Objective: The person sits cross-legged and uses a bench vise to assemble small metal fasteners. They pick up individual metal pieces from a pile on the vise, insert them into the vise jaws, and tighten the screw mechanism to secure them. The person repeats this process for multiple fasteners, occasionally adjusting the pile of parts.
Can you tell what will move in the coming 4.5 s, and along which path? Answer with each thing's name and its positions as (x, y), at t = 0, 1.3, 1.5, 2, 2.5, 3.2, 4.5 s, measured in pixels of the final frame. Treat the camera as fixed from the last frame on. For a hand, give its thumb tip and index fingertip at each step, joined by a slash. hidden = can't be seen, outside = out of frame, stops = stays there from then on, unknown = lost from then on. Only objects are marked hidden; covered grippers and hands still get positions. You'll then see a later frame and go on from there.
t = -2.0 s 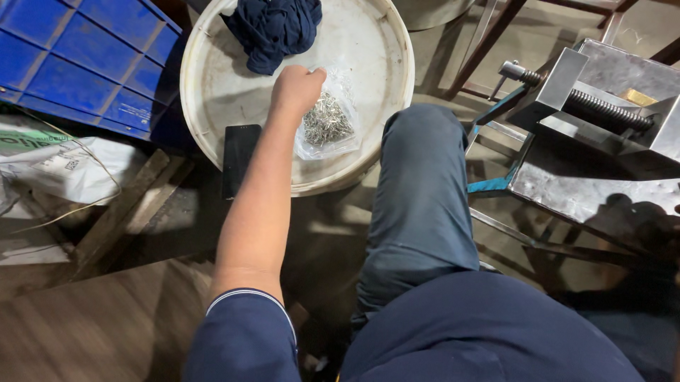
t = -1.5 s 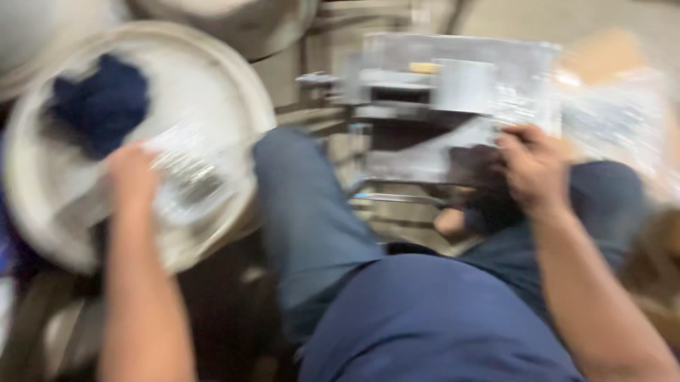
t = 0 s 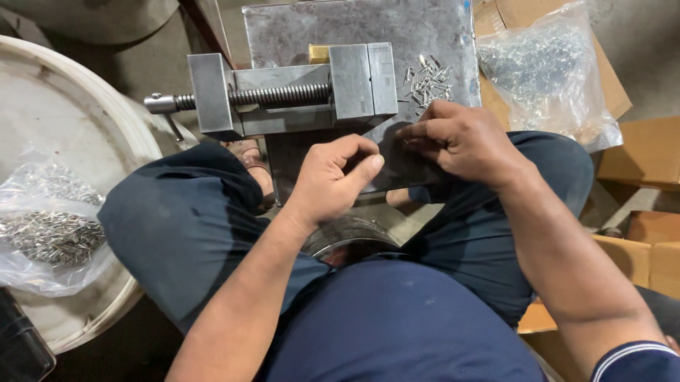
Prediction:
small metal pin: hidden (382, 69) (365, 59) (361, 65) stops
left hand: (380, 162)/(377, 157) (374, 145)/(372, 133) (375, 146)/(372, 132) (372, 147)/(370, 136) (367, 149)/(363, 133) (359, 151)/(355, 131) (372, 154)/(374, 142)
right hand: (417, 147)/(403, 131) (393, 76)/(397, 68) (379, 62)/(381, 55) (394, 67)/(391, 54) (391, 121)/(391, 101) (378, 123)/(377, 117) (391, 136)/(392, 127)

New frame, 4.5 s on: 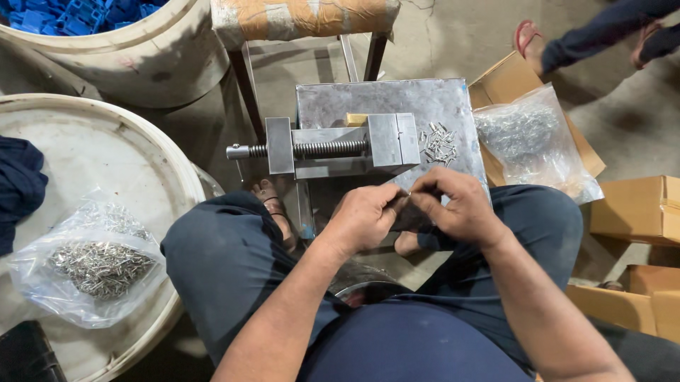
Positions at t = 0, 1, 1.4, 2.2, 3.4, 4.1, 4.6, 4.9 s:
pile of small metal pins: (437, 143) (437, 144) (437, 144) (448, 159) stops
small metal pin: (407, 194) (401, 127) hidden hidden hidden hidden hidden hidden
small metal pin: hidden hidden hidden hidden (433, 184) (409, 193) (404, 127) (403, 120)
left hand: (401, 205)/(401, 195) (400, 202)/(397, 184) (394, 206)/(392, 187) (397, 198)/(390, 183) (422, 203)/(418, 178) (409, 201)/(405, 198) (409, 198)/(402, 183) (409, 198)/(404, 182)
right hand: (417, 190)/(418, 183) (415, 129)/(414, 123) (426, 178)/(437, 133) (457, 186)/(456, 175) (443, 182)/(440, 185) (416, 199)/(415, 192) (414, 128)/(418, 123) (408, 121)/(411, 116)

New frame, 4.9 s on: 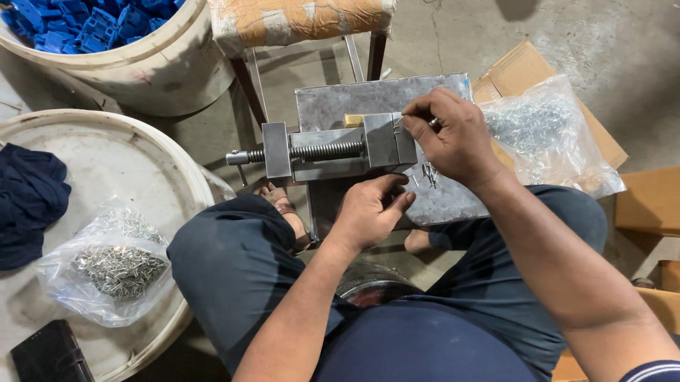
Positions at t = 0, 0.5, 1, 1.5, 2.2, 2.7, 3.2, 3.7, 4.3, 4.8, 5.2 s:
small metal pin: hidden hidden hidden (421, 169) (410, 190) (410, 123) (396, 127) hidden hidden hidden hidden
small metal pin: hidden hidden hidden hidden hidden hidden hidden hidden (430, 186) (412, 192) (405, 129)
left hand: (411, 197)/(406, 181) (401, 191)/(399, 176) (399, 193)/(398, 182) (408, 185)/(402, 172) (408, 199)/(408, 193) (409, 194)/(406, 180) (410, 197)/(404, 180) (406, 199)/(402, 182) (406, 201)/(404, 182) (411, 198)/(407, 198) (412, 198)/(406, 185)
right hand: (406, 120)/(409, 115) (436, 158)/(435, 148) (425, 186)/(417, 171) (426, 176)/(421, 160) (420, 198)/(415, 191) (418, 128)/(419, 126) (406, 129)/(405, 123) (453, 187)/(452, 177) (434, 191)/(436, 186) (420, 196)/(419, 192) (414, 132)/(416, 127)

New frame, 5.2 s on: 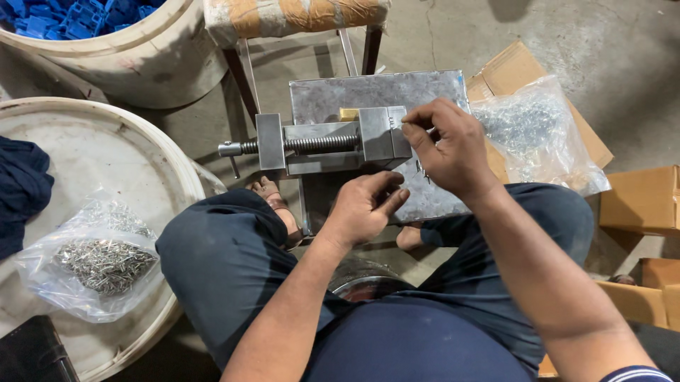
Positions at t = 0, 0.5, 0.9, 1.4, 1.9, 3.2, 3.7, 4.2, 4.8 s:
small metal pin: hidden hidden hidden hidden (428, 172) (411, 140) (397, 122) hidden hidden
right hand: (409, 127)/(411, 123) (402, 125)/(404, 120) (403, 125)/(403, 115) (433, 178)/(434, 168) (431, 180)/(432, 168) (414, 144)/(418, 139) (406, 124)/(405, 119) (414, 132)/(412, 121) (422, 147)/(420, 125)

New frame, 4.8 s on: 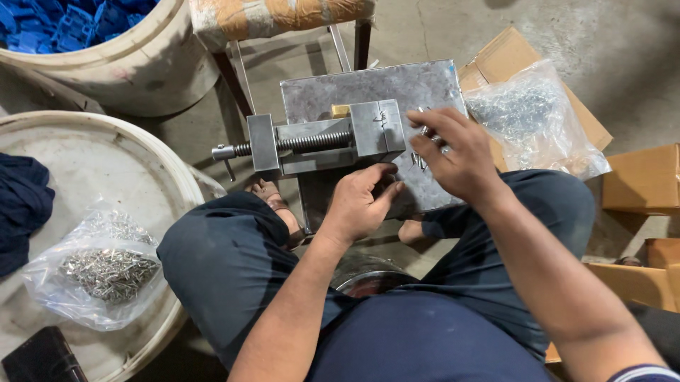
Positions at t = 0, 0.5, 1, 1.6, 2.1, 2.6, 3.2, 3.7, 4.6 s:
right hand: (416, 138)/(413, 116) (405, 126)/(397, 113) (392, 122)/(387, 103) (392, 122)/(395, 116) (393, 114)/(397, 109) (394, 115)/(396, 110) (388, 146)/(386, 125) (378, 155)/(384, 119) (382, 153)/(388, 114)

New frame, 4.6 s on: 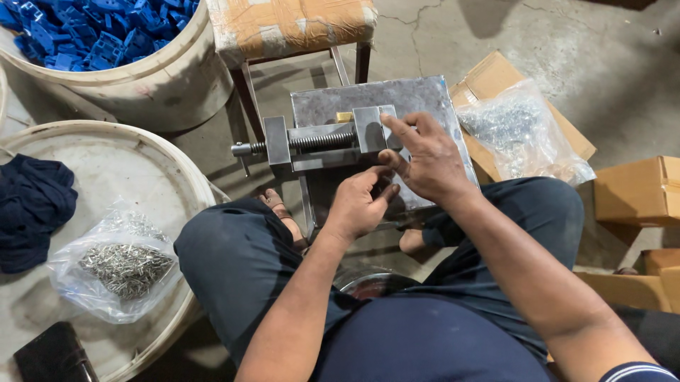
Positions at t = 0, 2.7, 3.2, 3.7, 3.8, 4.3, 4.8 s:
small metal pin: hidden hidden (394, 143) (372, 118) (375, 119) hidden hidden
right hand: (383, 152)/(388, 117) (374, 186)/(370, 191) (400, 142)/(402, 137) (378, 119)/(379, 114) (386, 120)/(386, 113) (426, 176)/(427, 168) (416, 187)/(417, 188)

